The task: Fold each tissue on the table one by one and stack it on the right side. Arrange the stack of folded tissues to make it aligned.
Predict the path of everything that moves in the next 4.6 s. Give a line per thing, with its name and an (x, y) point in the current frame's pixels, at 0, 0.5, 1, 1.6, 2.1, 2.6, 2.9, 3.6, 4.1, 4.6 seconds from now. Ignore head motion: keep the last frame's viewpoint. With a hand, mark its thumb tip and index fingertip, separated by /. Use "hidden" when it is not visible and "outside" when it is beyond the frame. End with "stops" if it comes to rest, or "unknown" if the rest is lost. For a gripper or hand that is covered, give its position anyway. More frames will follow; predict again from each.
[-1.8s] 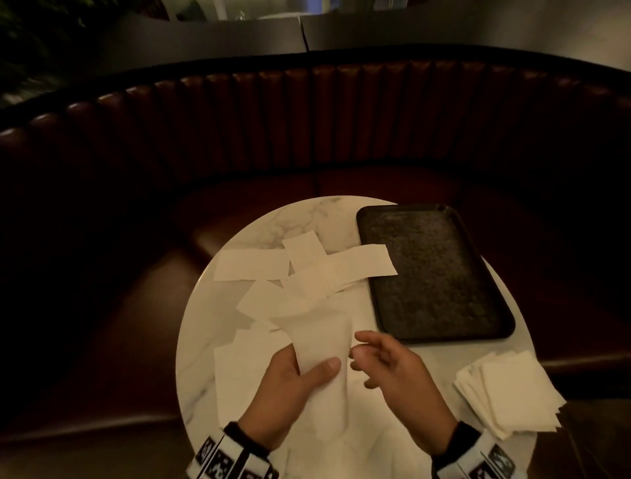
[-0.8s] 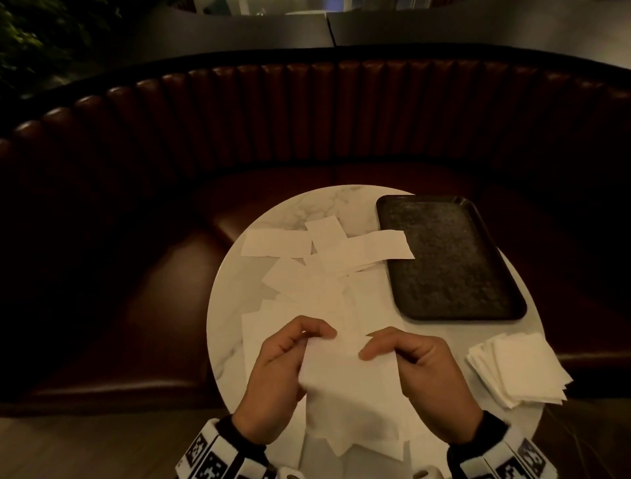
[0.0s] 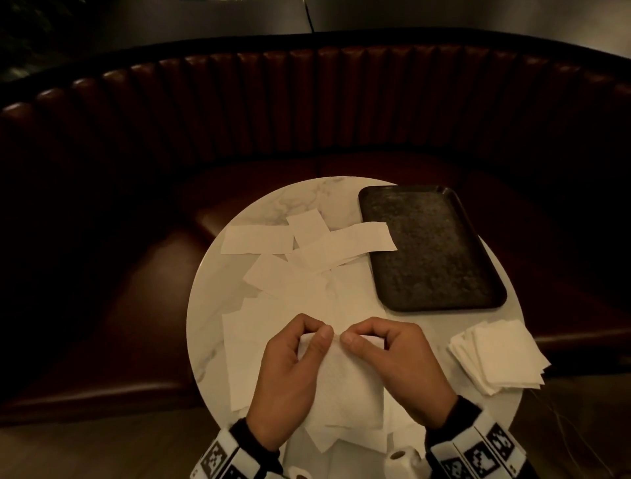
white paper tissue: (345, 380) (439, 367) (509, 354) hidden hidden hidden hidden hidden hidden hidden
stack of folded white tissues: (501, 356) (501, 356) (501, 356) (489, 354) (486, 349) (487, 359) (498, 339) (493, 337) stops
left hand: (329, 327)/(333, 344) (349, 334)/(358, 342) (430, 345)/(429, 349) (500, 341)/(453, 342) (491, 346)/(456, 343) (483, 353)/(461, 341) (489, 350)/(481, 316) (496, 353)/(473, 309) (501, 356)/(474, 315) (491, 357)/(482, 323)
right hand: (345, 336)/(340, 342) (458, 335)/(455, 337) (523, 323)/(531, 319) (491, 332)/(507, 331) (493, 341)/(499, 342) (502, 358)/(510, 348) (514, 359)/(514, 328) (496, 355)/(515, 323) (496, 351)/(509, 319) (493, 350)/(504, 324)

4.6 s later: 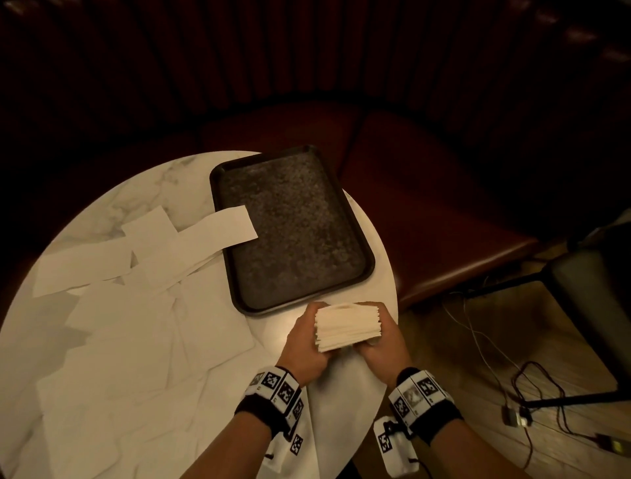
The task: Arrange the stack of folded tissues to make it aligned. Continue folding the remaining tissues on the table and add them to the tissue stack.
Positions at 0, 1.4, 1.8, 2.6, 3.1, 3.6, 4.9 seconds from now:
stack of folded white tissues: (348, 327) (348, 332) (336, 332) (350, 330) stops
white paper tissue: hidden hidden hidden hidden hidden (137, 357) outside
left hand: (347, 347)/(335, 312) (223, 393)/(226, 379) (105, 403)/(102, 390) (338, 328)/(311, 298) (248, 345)/(258, 327) (119, 375)/(120, 330) outside
right hand: (351, 338)/(356, 308) (353, 358)/(362, 326) (319, 354)/(343, 314) (365, 329)/(373, 318) (362, 335)/(382, 307) (243, 418)/(239, 391) outside/(1, 452)

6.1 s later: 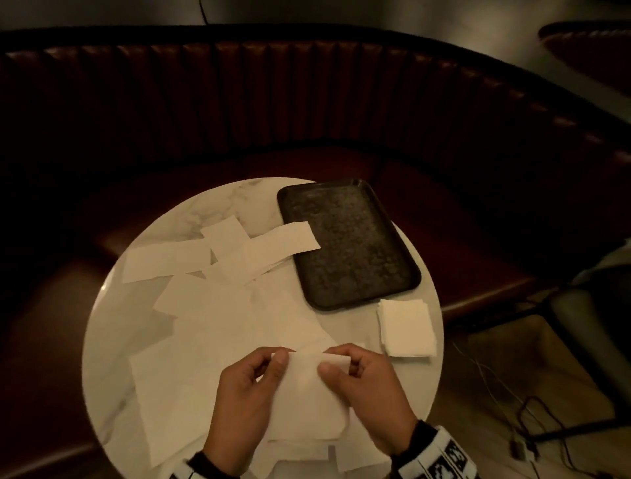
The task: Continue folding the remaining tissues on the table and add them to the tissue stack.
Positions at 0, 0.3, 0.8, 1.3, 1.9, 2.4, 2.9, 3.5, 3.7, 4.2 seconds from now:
white paper tissue: (309, 395) (411, 328) stops
white paper tissue: (199, 302) (199, 302) (199, 302) (210, 303) (248, 374) (240, 372) (235, 378) (251, 400) stops
left hand: (283, 355)/(298, 360) (230, 349)/(242, 352) (218, 334)/(217, 306) (220, 301)/(219, 308) (195, 330)/(207, 317) (208, 380)/(206, 361) (199, 375)/(204, 362) (233, 349)/(226, 339) (231, 347)/(231, 355) (224, 344)/(229, 372)
right hand: (320, 368)/(318, 363) (413, 311)/(413, 311) (412, 312)/(426, 296) (360, 355)/(355, 342) (260, 359)/(249, 337) (264, 364)/(261, 335) (285, 354)/(261, 360) (293, 342)/(273, 353) (295, 340)/(273, 350) (278, 332)/(266, 327)

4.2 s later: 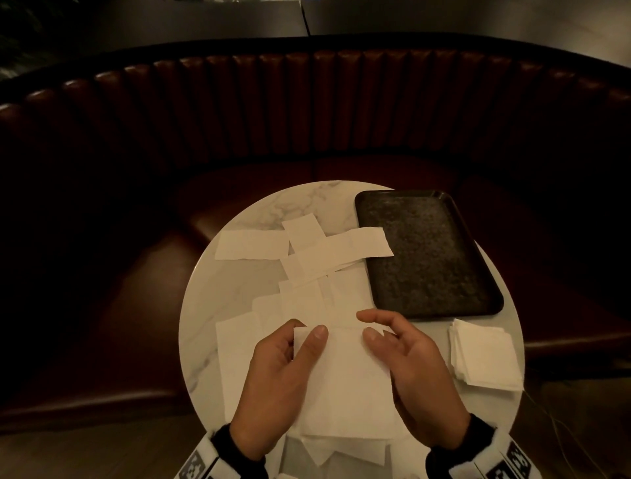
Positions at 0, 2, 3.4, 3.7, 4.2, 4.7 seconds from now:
white paper tissue: (344, 381) (486, 356) stops
white paper tissue: hidden (304, 310) (319, 328) (322, 357) (323, 357) (316, 368)
left hand: (327, 326)/(320, 353) (280, 333)/(252, 327) (310, 345)/(300, 340) (309, 359)/(301, 354) (311, 352)/(287, 305) (301, 353)/(302, 353)
right hand: (369, 327)/(358, 319) (482, 334)/(494, 327) (342, 316)/(333, 336) (338, 348)/(331, 340) (344, 353)/(366, 296) (339, 360)/(338, 360)

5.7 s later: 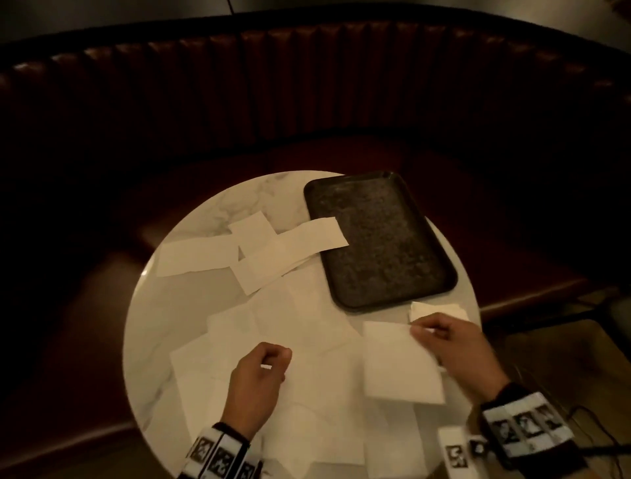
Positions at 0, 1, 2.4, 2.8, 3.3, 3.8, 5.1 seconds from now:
white paper tissue: (402, 361) (439, 337) (439, 337) (439, 337) (439, 337) (439, 337) hidden
white paper tissue: (281, 324) (277, 322) (270, 411) (278, 423) (281, 430) (270, 432) (440, 336)
left hand: (285, 352)/(288, 358) (266, 352)/(265, 345) (244, 394)/(250, 375) (230, 390)/(241, 384) (220, 354)/(251, 374) (247, 372)/(256, 382) (226, 387)/(221, 386)
right hand: (412, 331)/(411, 333) (392, 359)/(387, 353) (289, 380)/(275, 360) (301, 378)/(281, 389) (309, 362)/(289, 387) (268, 367)/(265, 371) (437, 323)/(443, 320)

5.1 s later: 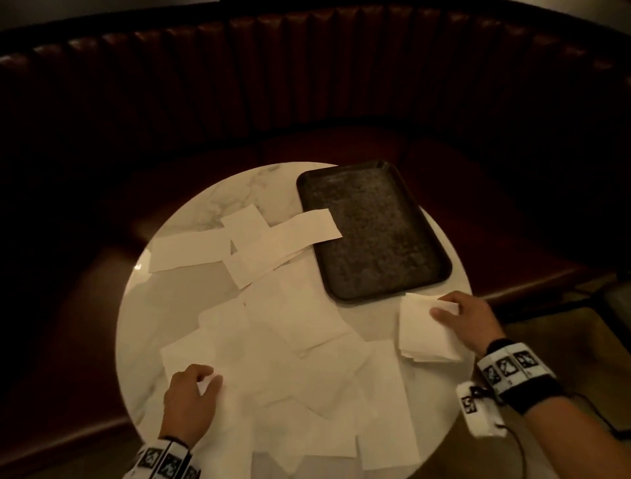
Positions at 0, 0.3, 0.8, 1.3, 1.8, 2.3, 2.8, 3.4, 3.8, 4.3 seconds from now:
white paper tissue: (197, 385) (196, 389) (195, 398) (213, 394) (264, 382) (256, 379) (277, 399) (284, 401) (274, 400) (286, 386)
left hand: (219, 380)/(214, 379) (200, 356)/(169, 341) (201, 356)/(181, 344) (205, 365)/(202, 352) (226, 383)/(230, 370) (208, 387)/(205, 378) (203, 367)/(215, 365) (257, 359)/(255, 364) (245, 356)/(252, 360) (247, 339)/(261, 344)
right hand: (431, 314)/(436, 310) (425, 312)/(443, 304) (410, 348)/(408, 326) (212, 419)/(215, 346) (250, 378)/(238, 362) (285, 375)/(264, 359) (314, 349)/(286, 355) (320, 350)/(299, 374) (260, 350)/(254, 355) (313, 343)/(306, 346)

